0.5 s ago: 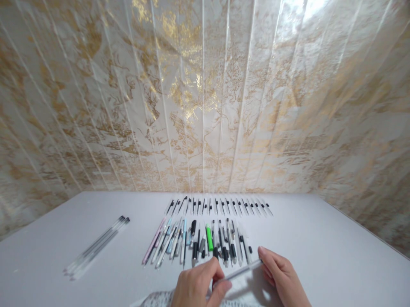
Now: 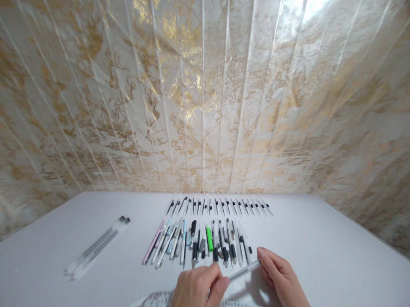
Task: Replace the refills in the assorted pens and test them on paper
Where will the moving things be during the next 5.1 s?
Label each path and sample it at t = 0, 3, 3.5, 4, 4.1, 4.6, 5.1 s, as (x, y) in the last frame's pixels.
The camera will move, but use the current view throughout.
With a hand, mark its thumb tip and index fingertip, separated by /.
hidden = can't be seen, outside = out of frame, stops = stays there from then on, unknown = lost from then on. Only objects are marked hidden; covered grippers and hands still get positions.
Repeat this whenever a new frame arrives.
clear gel pen: (242, 272) (256, 245) stops
right hand: (258, 249)/(268, 273) (256, 240)/(250, 229) (253, 238)/(246, 224) (252, 238)/(246, 225) (252, 238)/(246, 225) (249, 235)/(242, 229) (231, 254)/(236, 261)

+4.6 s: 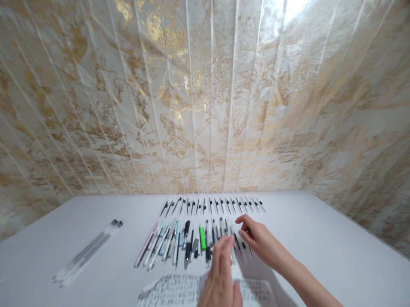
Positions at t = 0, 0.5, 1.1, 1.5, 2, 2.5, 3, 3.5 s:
small black pen cap: hidden hidden hidden (254, 237) (252, 247) (252, 245) (251, 247) hidden
left hand: (229, 287)/(231, 239) (221, 290)/(211, 230) (228, 306)/(225, 241) outside/(228, 243) outside/(228, 245) (190, 242)/(194, 219) (101, 252)/(101, 252) (101, 250)/(102, 247)
right hand: (241, 232)/(234, 227) (220, 252)/(226, 259) (254, 225)/(248, 228) (260, 241)/(249, 232) (263, 248)/(255, 240) (263, 247)/(256, 239) (254, 236)/(255, 234) (251, 245)/(254, 249)

